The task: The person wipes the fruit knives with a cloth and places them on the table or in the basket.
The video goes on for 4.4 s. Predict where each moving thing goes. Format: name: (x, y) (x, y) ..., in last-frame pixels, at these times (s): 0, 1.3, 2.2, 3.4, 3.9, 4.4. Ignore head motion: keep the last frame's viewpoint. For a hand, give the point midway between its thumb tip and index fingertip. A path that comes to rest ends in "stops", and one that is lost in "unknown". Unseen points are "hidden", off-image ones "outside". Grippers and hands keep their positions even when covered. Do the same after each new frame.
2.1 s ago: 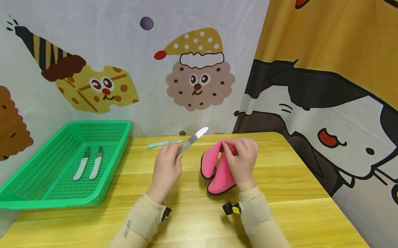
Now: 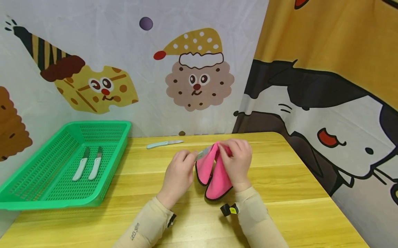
pink cloth with black trim: (215, 172) (225, 165) (207, 179) (217, 174) (220, 171) (227, 166)
right hand: (221, 143) (234, 138) (206, 151) (221, 144) (226, 142) (236, 139)

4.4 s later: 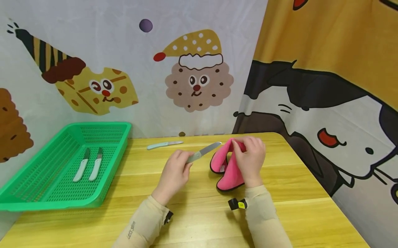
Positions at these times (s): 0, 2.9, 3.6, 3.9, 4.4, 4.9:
pink-handled fruit knife: (197, 156) hidden (101, 174) stops
right hand: (236, 139) (230, 141) (231, 141) (231, 141) (232, 140) (228, 147)

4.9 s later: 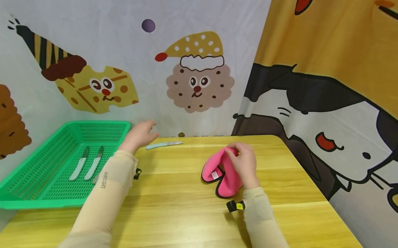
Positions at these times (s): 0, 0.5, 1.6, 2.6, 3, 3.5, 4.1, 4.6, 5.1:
pink cloth with black trim: (223, 173) (223, 175) (224, 175) (223, 175) (222, 172) (216, 174) (213, 181) (214, 178) (217, 175)
light blue fruit knife: (164, 145) (164, 145) (168, 144) (175, 142) (184, 145) (196, 160) (198, 168) (198, 171) (200, 172)
left hand: (158, 129) (160, 137) (163, 149) (178, 141) (185, 148) (197, 163) (201, 168) (200, 172) (200, 174)
right hand: (228, 149) (225, 159) (225, 160) (224, 157) (225, 151) (216, 152) (201, 161) (208, 156) (218, 150)

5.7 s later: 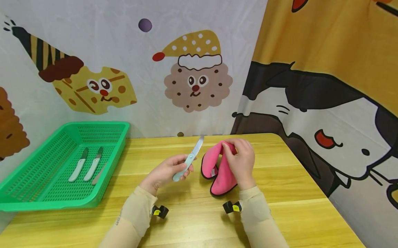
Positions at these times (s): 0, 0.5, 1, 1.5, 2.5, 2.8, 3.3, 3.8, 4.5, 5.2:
pink cloth with black trim: (220, 169) (213, 173) (207, 180) (206, 182) (215, 175) (219, 174) (222, 170) (212, 177) (207, 183) (218, 174)
light blue fruit knife: (190, 160) (191, 158) (195, 160) (195, 163) (199, 168) (200, 169) (195, 162) (195, 160) (196, 165) (199, 168)
left hand: (193, 163) (194, 161) (198, 163) (198, 165) (201, 171) (201, 172) (197, 165) (197, 164) (199, 168) (201, 172)
right hand: (225, 142) (214, 146) (203, 153) (199, 157) (216, 147) (222, 144) (228, 141) (210, 150) (203, 154) (220, 144)

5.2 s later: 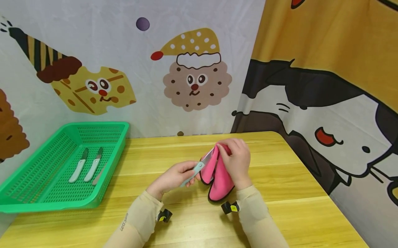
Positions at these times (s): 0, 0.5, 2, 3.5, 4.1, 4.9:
pink cloth with black trim: (218, 174) (223, 167) (204, 180) (219, 167) (212, 172) (204, 180)
light blue fruit knife: (199, 167) (191, 160) (196, 153) (194, 152) (190, 149) (196, 153)
left hand: (201, 171) (194, 161) (196, 156) (189, 155) (185, 152) (196, 157)
right hand: (220, 143) (229, 139) (201, 152) (225, 140) (215, 144) (202, 152)

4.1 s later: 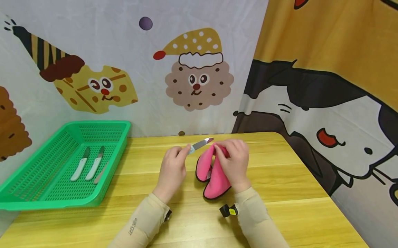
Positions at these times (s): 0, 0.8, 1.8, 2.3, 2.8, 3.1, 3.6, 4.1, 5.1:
pink cloth with black trim: (214, 172) (206, 180) (216, 174) (221, 169) (219, 169) (216, 170) (209, 176) (206, 180) (215, 173)
light blue fruit knife: (192, 149) (198, 153) (200, 154) (196, 153) (190, 147) (189, 147) (194, 150) (197, 153) (200, 153)
left hand: (187, 152) (198, 156) (193, 158) (192, 155) (185, 151) (185, 151) (189, 153) (197, 155) (193, 157)
right hand: (217, 144) (204, 152) (220, 143) (227, 140) (226, 140) (220, 142) (209, 148) (204, 152) (220, 143)

